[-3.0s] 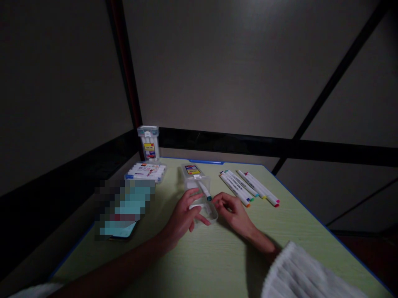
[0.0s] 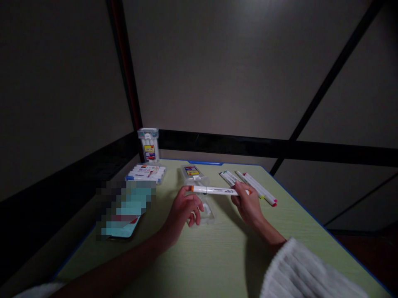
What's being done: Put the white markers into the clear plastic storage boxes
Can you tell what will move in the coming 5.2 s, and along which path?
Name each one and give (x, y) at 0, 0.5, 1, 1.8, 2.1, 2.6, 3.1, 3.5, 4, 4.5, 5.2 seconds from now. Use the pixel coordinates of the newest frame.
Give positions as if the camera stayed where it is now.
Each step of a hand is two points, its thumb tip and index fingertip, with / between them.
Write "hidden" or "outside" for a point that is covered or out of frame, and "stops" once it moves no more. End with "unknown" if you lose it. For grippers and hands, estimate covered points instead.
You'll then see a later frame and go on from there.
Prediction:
white marker with orange ends: (220, 191) (213, 201) stops
left hand: (199, 199)/(197, 193) (192, 191)/(199, 200) (191, 191)/(199, 200) (192, 192)/(201, 200) (192, 192)/(200, 200) (193, 192)/(200, 201) (192, 193)/(199, 200) (192, 190)/(201, 202) (192, 190)/(201, 202) (190, 189)/(200, 201) (194, 194)/(200, 203)
right hand: (235, 182)/(234, 196) (230, 189)/(222, 201) (228, 188)/(221, 201) (226, 188)/(221, 200) (226, 189)/(223, 199) (226, 190)/(225, 193) (227, 192)/(223, 190) (230, 189)/(223, 199) (228, 189)/(222, 191) (228, 190)/(222, 188) (227, 189)/(223, 193)

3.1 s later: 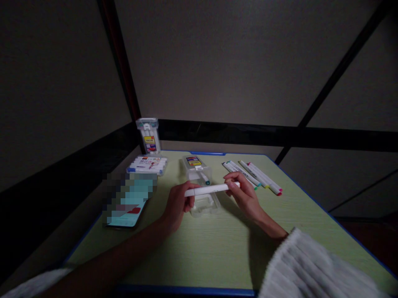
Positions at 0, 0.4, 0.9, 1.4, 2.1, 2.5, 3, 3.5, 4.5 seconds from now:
left hand: (193, 183)/(201, 190) (192, 181)/(202, 193) (192, 181)/(202, 192) (191, 180)/(201, 191) (195, 184)/(202, 194) (198, 185)/(200, 189) (200, 187)/(199, 186) (205, 193)/(204, 190) (195, 179)/(201, 192)
right hand: (229, 182)/(225, 180) (233, 179)/(225, 189) (230, 179)/(224, 181) (230, 180)/(224, 178) (229, 179)/(225, 183) (232, 177)/(224, 181) (232, 176)/(225, 181) (235, 175)/(229, 181) (231, 177)/(225, 185)

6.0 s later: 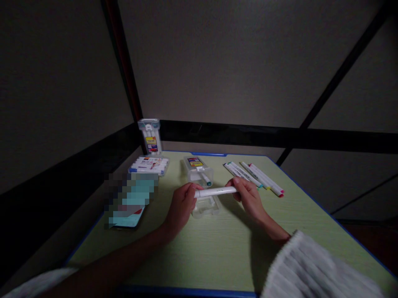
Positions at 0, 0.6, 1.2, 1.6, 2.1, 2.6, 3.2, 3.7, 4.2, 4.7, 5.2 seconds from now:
left hand: (198, 185)/(203, 193) (211, 202)/(210, 195) (207, 196)/(206, 199) (205, 192)/(201, 202) (200, 184)/(198, 204) (193, 180)/(198, 200) (193, 179)/(196, 193) (207, 193)/(202, 191) (209, 197)/(204, 194) (210, 199)/(205, 191) (202, 192)/(202, 190)
right hand: (233, 178)/(226, 191) (236, 174)/(230, 186) (238, 174)/(232, 186) (237, 175)/(231, 187) (242, 176)/(232, 188) (232, 193)/(232, 189) (231, 191)/(231, 188) (233, 187)/(232, 185) (233, 184)/(232, 187) (234, 182)/(235, 190) (235, 177)/(236, 184)

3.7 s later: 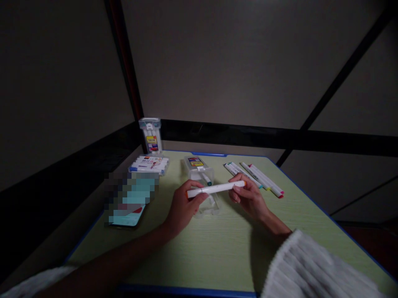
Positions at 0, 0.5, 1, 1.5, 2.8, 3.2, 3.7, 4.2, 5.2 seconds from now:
white marker with orange ends: (217, 188) (217, 189) (217, 190) (219, 185) (221, 187) (223, 187) (225, 186) stops
left hand: (207, 192)/(202, 191) (210, 197)/(205, 194) (210, 199)/(206, 191) (202, 192)/(202, 190) (201, 183)/(201, 204) (198, 183)/(200, 209) (196, 181)/(202, 205) (201, 188)/(198, 185) (193, 180)/(193, 185)
right hand: (233, 187)/(232, 185) (233, 184)/(232, 187) (235, 182)/(236, 190) (236, 177)/(237, 185) (240, 176)/(235, 181) (252, 173)/(237, 178) (253, 174)/(239, 179) (255, 172)/(241, 177) (257, 173)/(244, 176)

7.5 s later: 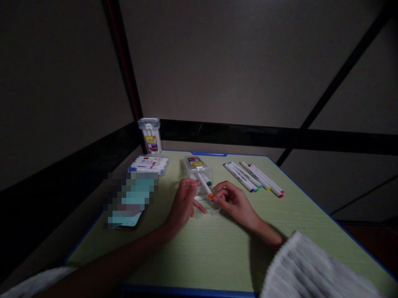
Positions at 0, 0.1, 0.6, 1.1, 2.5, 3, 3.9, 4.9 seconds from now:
white marker with orange ends: (205, 185) (204, 184) (199, 178) stops
white marker with blue ends: (238, 177) (238, 177) (238, 177) (238, 177) (247, 154) (222, 183) (219, 189) (216, 191)
left hand: (198, 184)/(197, 185) (198, 184)/(197, 185) (198, 184)/(197, 186) (198, 183)/(196, 185) (199, 187)/(197, 188) (195, 183)/(200, 187) (194, 181)/(198, 198) (195, 183)/(198, 194)
right hand: (212, 198)/(214, 192) (213, 199)/(215, 193) (212, 200)/(212, 200) (233, 181)/(232, 184) (263, 161)/(265, 169) (240, 172)/(243, 180) (235, 176)/(233, 187) (233, 176)/(232, 181)

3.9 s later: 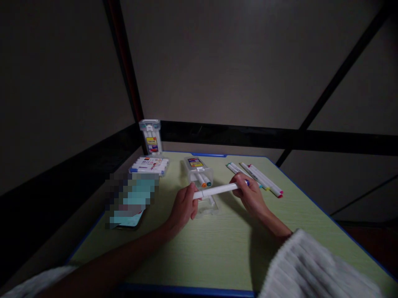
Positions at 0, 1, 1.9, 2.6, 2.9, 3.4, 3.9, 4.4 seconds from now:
left hand: (195, 181)/(199, 198) (196, 183)/(198, 195) (194, 182)/(197, 193) (195, 182)/(193, 186) (195, 183)/(193, 186) (197, 184)/(193, 183) (196, 181)/(201, 191) (195, 181)/(202, 192)
right hand: (235, 177)/(233, 187) (233, 176)/(232, 181) (235, 181)/(234, 178) (234, 181)/(233, 181) (233, 181)/(233, 181) (232, 181)/(232, 181) stops

